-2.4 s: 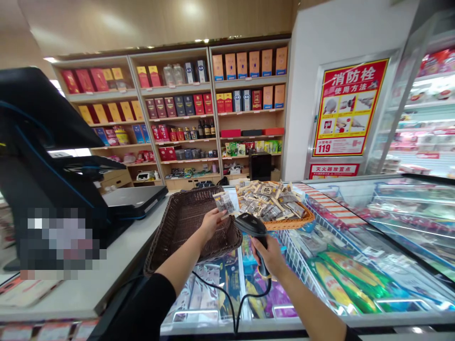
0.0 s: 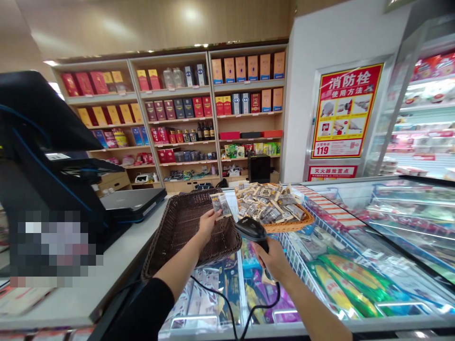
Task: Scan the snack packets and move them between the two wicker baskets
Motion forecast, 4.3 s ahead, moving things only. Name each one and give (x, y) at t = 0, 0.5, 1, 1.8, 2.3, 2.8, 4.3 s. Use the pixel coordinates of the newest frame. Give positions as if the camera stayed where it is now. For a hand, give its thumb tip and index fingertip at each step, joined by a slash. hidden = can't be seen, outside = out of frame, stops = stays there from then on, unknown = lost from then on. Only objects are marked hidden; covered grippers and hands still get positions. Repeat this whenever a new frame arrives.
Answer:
black handheld barcode scanner: (256, 237) (256, 237) (257, 237) (258, 237) (257, 236) (257, 236) (280, 223)
small clear snack packet: (220, 205) (220, 205) (220, 206) (220, 205) (219, 205) (218, 205) (252, 190)
left hand: (224, 211)/(223, 210) (224, 211)/(223, 209) (222, 211)/(222, 209) (222, 211)/(222, 209) (221, 209)/(220, 209) (221, 210)/(220, 209) (251, 192)/(251, 201)
right hand: (253, 243)/(256, 252) (253, 243)/(257, 255) (253, 241)/(257, 254) (254, 243)/(258, 258) (254, 243)/(256, 253) (255, 243)/(257, 255) (279, 222)/(274, 223)

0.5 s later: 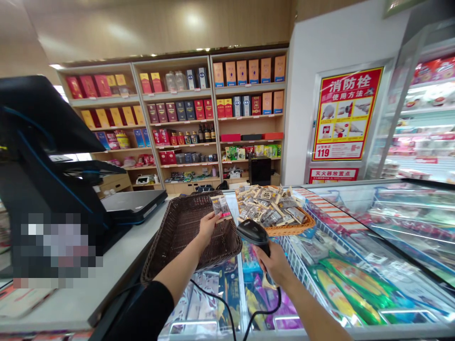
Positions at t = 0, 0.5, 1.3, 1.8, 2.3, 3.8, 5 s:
black handheld barcode scanner: (257, 241) (258, 240) (259, 240) (258, 240) (258, 239) (281, 226) (276, 232)
small clear snack packet: (221, 207) (221, 208) (220, 207) (220, 208) (219, 207) (252, 192) hidden
left hand: (224, 213)/(224, 212) (223, 214)/(223, 211) (223, 213)/(222, 212) (222, 212)/(221, 211) (221, 212)/(221, 212) (252, 194)/(252, 203) (218, 254)/(215, 253)
right hand: (254, 246)/(258, 259) (254, 244)/(258, 258) (254, 246)/(258, 262) (255, 246)/(257, 257) (255, 246)/(258, 258) (280, 225)/(275, 226) (275, 231)/(272, 231)

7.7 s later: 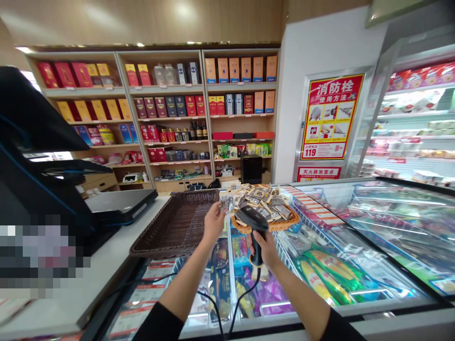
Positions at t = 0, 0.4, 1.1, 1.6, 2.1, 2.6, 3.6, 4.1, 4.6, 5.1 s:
black handheld barcode scanner: (255, 227) (237, 224) (270, 225) (277, 224) (273, 224) (247, 227) (279, 222) (276, 223) (260, 223) (250, 225)
small clear snack packet: (225, 205) (220, 207) (200, 210) (189, 224) stops
small clear snack packet: hidden hidden hidden hidden (235, 197) (225, 200) (209, 205) (199, 223) stops
small clear snack packet: hidden hidden hidden hidden hidden hidden hidden (252, 209) (235, 203) (234, 203)
left hand: (228, 212)/(226, 206) (223, 214)/(221, 209) (200, 213)/(198, 209) (251, 214)/(250, 212) (236, 196)/(235, 195) (227, 203)/(228, 200) (213, 208)/(213, 202) (255, 211)/(251, 211) (235, 202)/(234, 202) (234, 203)/(233, 205)
right hand: (253, 230)/(249, 237) (235, 225)/(233, 230) (268, 224)/(263, 224) (277, 221)/(272, 224) (272, 225)/(266, 228) (244, 230)/(246, 239) (279, 221)/(273, 222) (276, 222)/(271, 225) (257, 225)/(257, 232) (245, 231)/(248, 235)

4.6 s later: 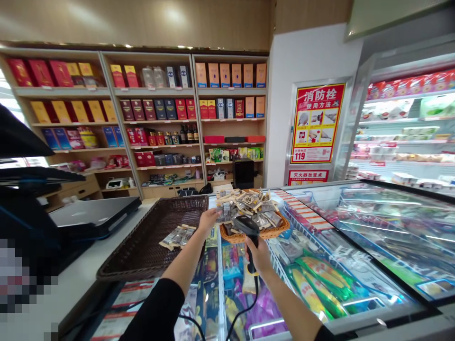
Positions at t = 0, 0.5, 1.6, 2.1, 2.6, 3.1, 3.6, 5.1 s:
black handheld barcode scanner: (249, 234) (239, 236) (258, 238) (260, 238) (258, 236) (242, 242) (239, 242) (254, 239)
small clear snack packet: (223, 212) (222, 213) (200, 210) (182, 239) hidden hidden hidden hidden
small clear snack packet: hidden hidden hidden hidden (226, 215) (217, 212) (217, 216) hidden
left hand: (224, 212)/(223, 211) (222, 212)/(222, 214) (197, 208)/(197, 205) (228, 219)/(230, 214) (227, 214)/(221, 216) (218, 216)/(217, 217) (219, 217)/(217, 219) (215, 204)/(216, 204)
right hand: (246, 236)/(247, 244) (234, 243)/(236, 248) (252, 236)/(255, 246) (254, 235)/(257, 245) (252, 234)/(254, 243) (238, 247)/(240, 256) (235, 249)/(237, 257) (249, 240)/(250, 249)

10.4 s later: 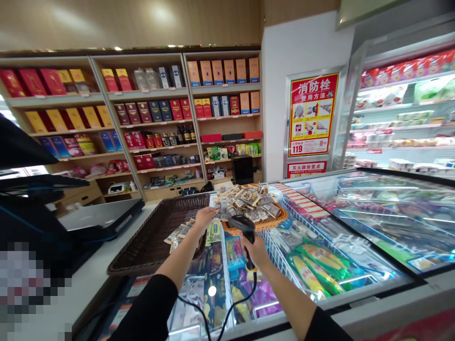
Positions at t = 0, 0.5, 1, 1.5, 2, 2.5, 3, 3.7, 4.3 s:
black handheld barcode scanner: (245, 230) (236, 232) (241, 231) (252, 231) (269, 223) (244, 231) (241, 232) (253, 232) (269, 224)
small clear snack packet: (225, 206) (216, 208) (211, 208) (205, 205) (196, 220) hidden hidden hidden hidden
small clear snack packet: hidden hidden hidden hidden (249, 196) (223, 207) (223, 209) (193, 213) (178, 236)
right hand: (240, 235)/(243, 242) (233, 242)/(235, 245) (238, 237)/(240, 244) (246, 231)/(248, 237) (263, 222)/(264, 228) (239, 237)/(242, 246) (239, 242)/(240, 247) (249, 233)/(250, 238) (264, 224)/(265, 228)

